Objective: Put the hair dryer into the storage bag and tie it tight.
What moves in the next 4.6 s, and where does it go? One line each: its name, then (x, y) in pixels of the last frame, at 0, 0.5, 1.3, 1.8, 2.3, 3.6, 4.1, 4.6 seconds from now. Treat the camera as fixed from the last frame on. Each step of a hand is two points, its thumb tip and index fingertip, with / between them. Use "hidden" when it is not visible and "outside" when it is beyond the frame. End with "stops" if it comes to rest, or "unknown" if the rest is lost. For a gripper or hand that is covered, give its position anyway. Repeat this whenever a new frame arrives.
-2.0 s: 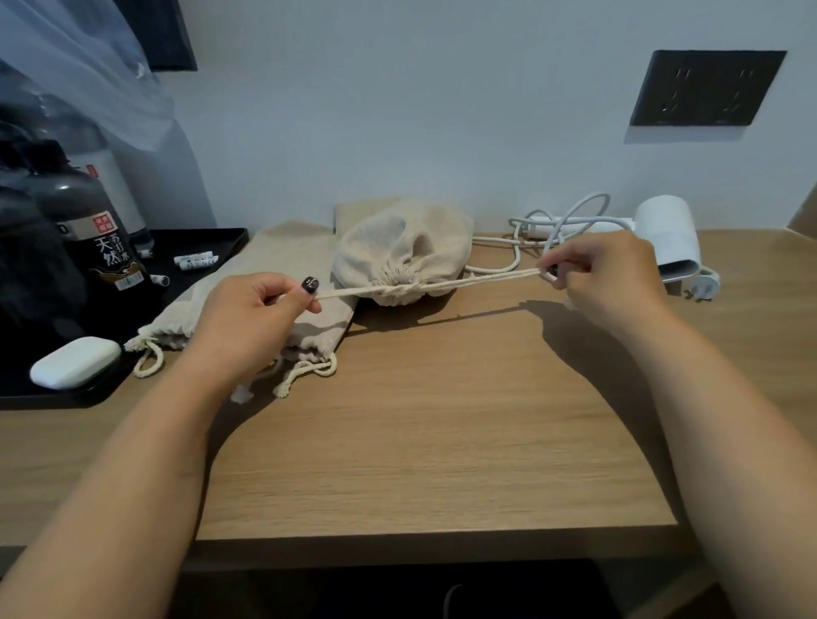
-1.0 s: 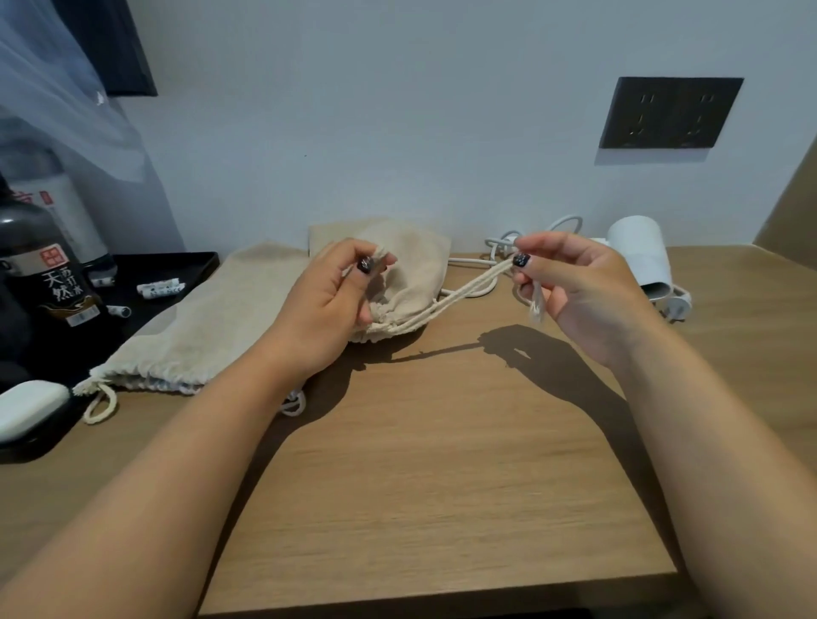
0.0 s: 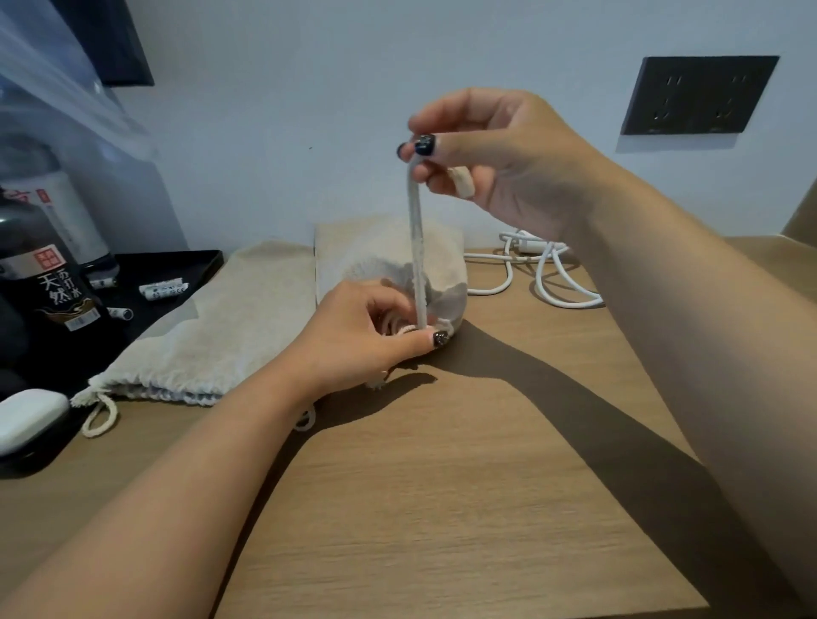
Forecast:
filled beige drawstring bag: (398, 271) (382, 275) (399, 278) stops
left hand: (431, 333)/(433, 325) (416, 318)/(418, 314) (417, 306)/(412, 304) (408, 307)/(400, 298) (407, 315)/(396, 301) (396, 307)/(397, 288) (397, 292)/(404, 295) (407, 306)/(418, 304)
right hand: (429, 160)/(417, 138) (433, 258)/(418, 231) (427, 325)/(419, 312) (450, 310)/(458, 298) (457, 310)/(456, 300) (407, 312)/(411, 320) (429, 291)/(438, 310) (428, 299)/(434, 308)

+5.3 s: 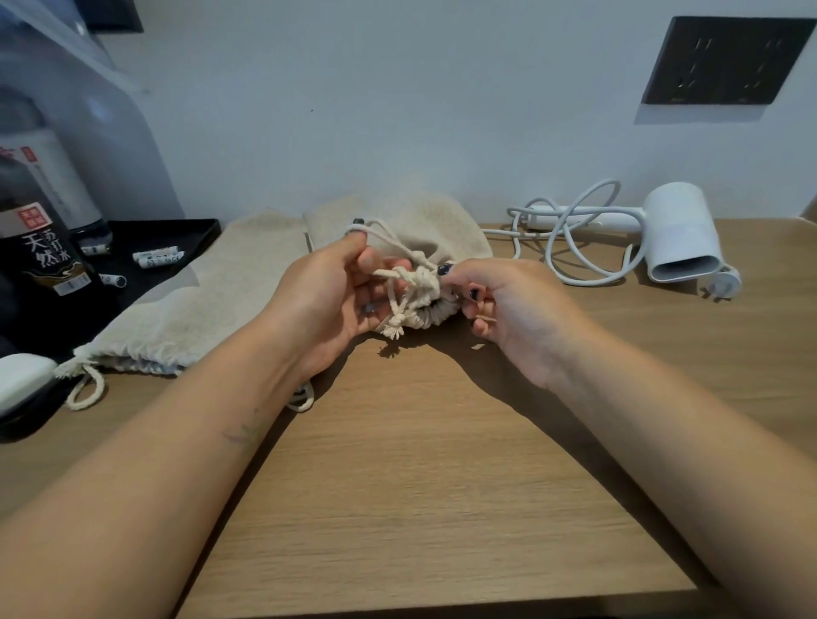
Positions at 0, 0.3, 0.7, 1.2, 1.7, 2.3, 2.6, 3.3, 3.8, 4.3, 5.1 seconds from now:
filled beige drawstring bag: (408, 245) (409, 247) (409, 246) (413, 252) (406, 259) (408, 250) (422, 240) (561, 367) outside outside outside
left hand: (364, 236)/(367, 268) (350, 228)/(343, 263) (332, 232)/(321, 267) (311, 246)/(323, 257) (372, 236)/(385, 245) (410, 224)/(407, 232) (444, 218)/(417, 204) (612, 410)/(549, 345) outside outside outside
right hand: (439, 281)/(439, 281) (460, 266)/(452, 267) (482, 273)/(486, 273) (473, 287)/(471, 288) (458, 224)/(475, 244) (427, 227)/(432, 227) (455, 207)/(476, 213) (641, 383)/(667, 289) outside outside outside

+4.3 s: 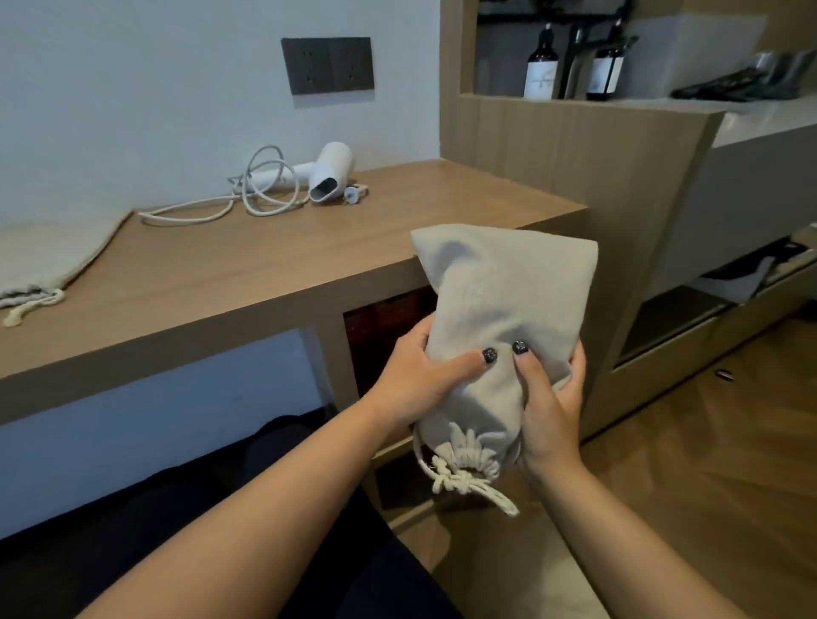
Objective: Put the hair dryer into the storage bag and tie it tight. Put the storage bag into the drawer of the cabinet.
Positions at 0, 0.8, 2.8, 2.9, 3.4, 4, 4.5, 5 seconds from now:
filled beige drawstring bag: (495, 347) (433, 415) (382, 384) (383, 383) (387, 373) (376, 388) stops
left hand: (487, 356)/(473, 319) (427, 411)/(426, 406) (407, 444)/(373, 401) (411, 446)/(377, 404) (411, 439)/(390, 395) (403, 455)/(383, 383) (277, 407)/(261, 324) (131, 278)/(141, 251)
right hand: (511, 350)/(557, 325) (448, 406)/(458, 387) (395, 399)/(397, 370) (400, 399)/(401, 372) (407, 380)/(405, 366) (426, 413)/(420, 372) (336, 385)/(316, 339) (204, 270)/(180, 246)

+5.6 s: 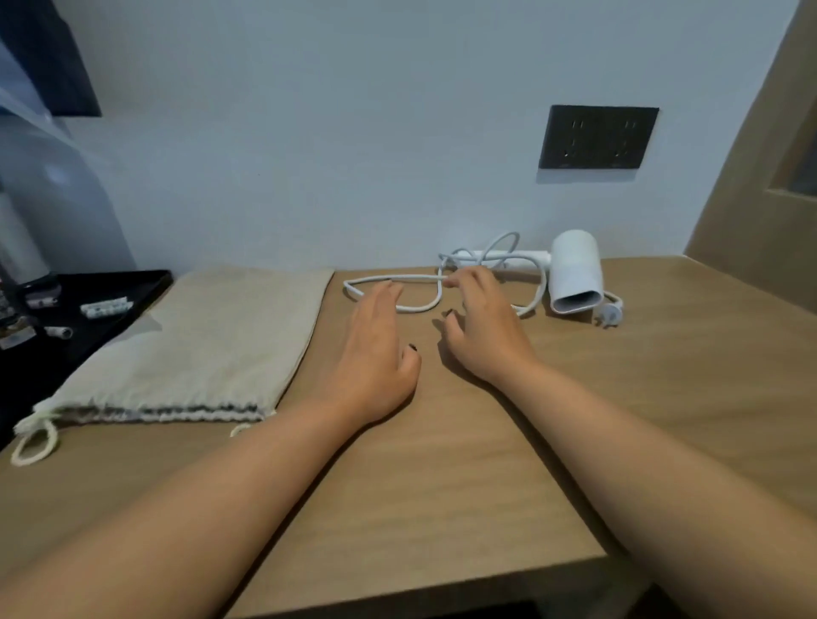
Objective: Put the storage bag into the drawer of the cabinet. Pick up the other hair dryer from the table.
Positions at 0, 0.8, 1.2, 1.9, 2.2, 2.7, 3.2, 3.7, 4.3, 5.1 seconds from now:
white folding hair dryer: (574, 269) (574, 255) (571, 246) (344, 252) (299, 291) (284, 289) (237, 282) (240, 283) (278, 300) (276, 292)
left hand: (406, 349)/(398, 289) (402, 321)/(381, 263) (405, 321)/(384, 258) (315, 220)/(339, 235) (283, 243)/(297, 266) (272, 253)/(280, 268) (213, 241)/(248, 238) (230, 245)/(265, 244) (281, 272)/(314, 284) (298, 282)/(302, 296)
right hand: (452, 311)/(444, 281) (553, 266)/(615, 252) (554, 266)/(587, 259) (383, 282)/(365, 253) (352, 316)/(351, 263) (292, 338)/(326, 287) (415, 309)/(429, 258) (417, 271)/(448, 192) (389, 318)/(414, 307) (391, 340)/(401, 329)

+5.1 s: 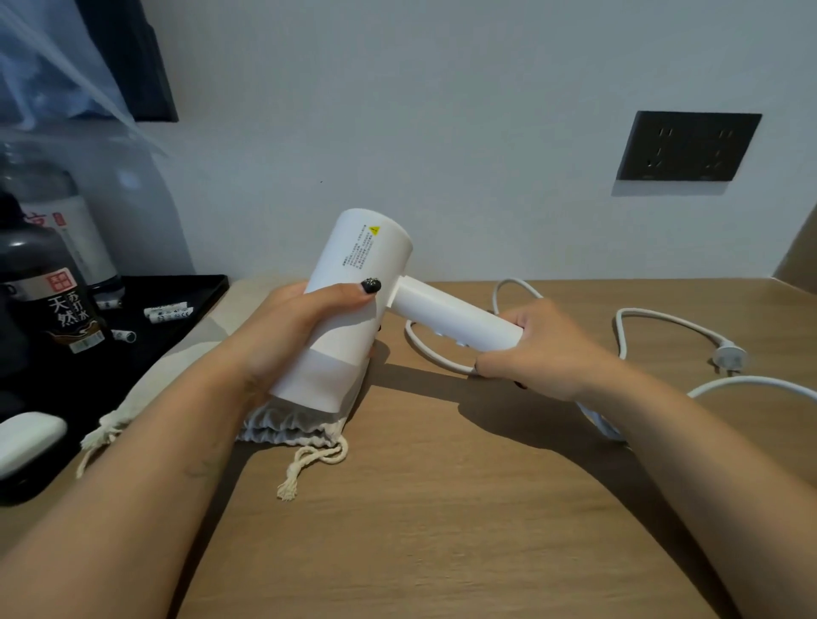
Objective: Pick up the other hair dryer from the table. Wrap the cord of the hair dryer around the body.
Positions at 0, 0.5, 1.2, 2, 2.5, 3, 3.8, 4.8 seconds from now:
white folding hair dryer: (347, 309) (345, 287) (348, 296) (363, 309) (407, 347) (441, 342) (362, 265) (362, 311)
left hand: (379, 302)/(374, 314) (373, 268)/(373, 282) (369, 275)/(367, 288) (377, 276)/(374, 287) (391, 308)/(382, 287) (393, 319)/(403, 324) (308, 253)/(331, 270) (379, 305)/(367, 249)
right hand: (468, 366)/(479, 355) (443, 347)/(458, 341) (438, 310)/(449, 334) (447, 296)/(428, 340) (473, 283)/(489, 326) (572, 229)/(564, 212) (529, 267)/(529, 253) (501, 294)/(489, 289)

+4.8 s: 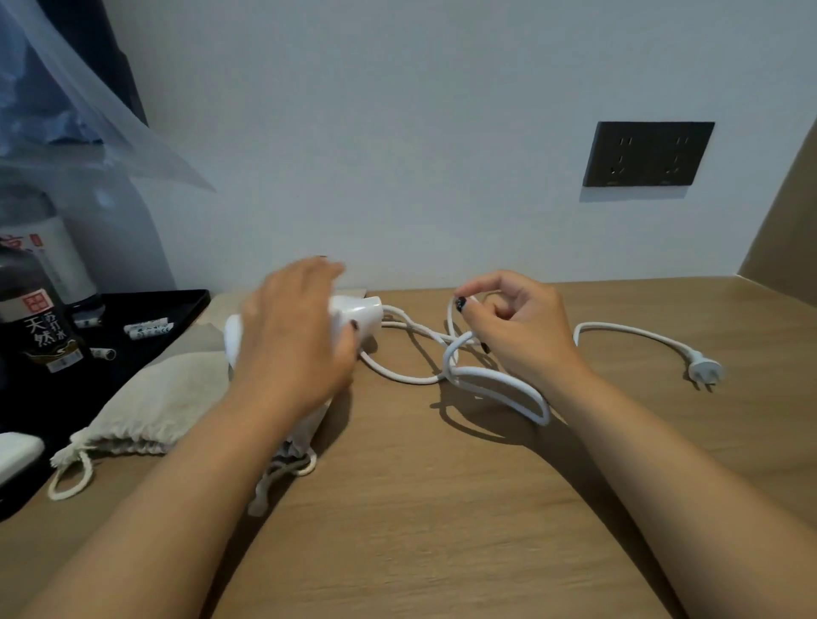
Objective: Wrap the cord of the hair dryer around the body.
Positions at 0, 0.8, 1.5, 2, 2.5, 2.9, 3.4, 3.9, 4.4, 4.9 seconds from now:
white folding hair dryer: (334, 322) (288, 337) (284, 331) (322, 333) (389, 281) (424, 292) (458, 295) (439, 306) (390, 271) (415, 286)
left hand: (351, 315)/(339, 261) (421, 310)/(432, 320) (383, 322)/(385, 289) (320, 375)/(299, 319) (405, 338)/(353, 286) (389, 327)/(368, 261) (403, 283)/(408, 315) (428, 402)/(457, 349) (411, 358)/(378, 315) (424, 357)/(367, 290)
right hand: (467, 301)/(456, 296) (493, 259)/(503, 277) (524, 341)/(522, 346) (404, 357)/(415, 359) (445, 338)/(423, 347) (444, 281)/(414, 311) (474, 286)/(451, 291) (447, 291)/(420, 326) (475, 257)/(431, 306) (402, 317)/(415, 307)

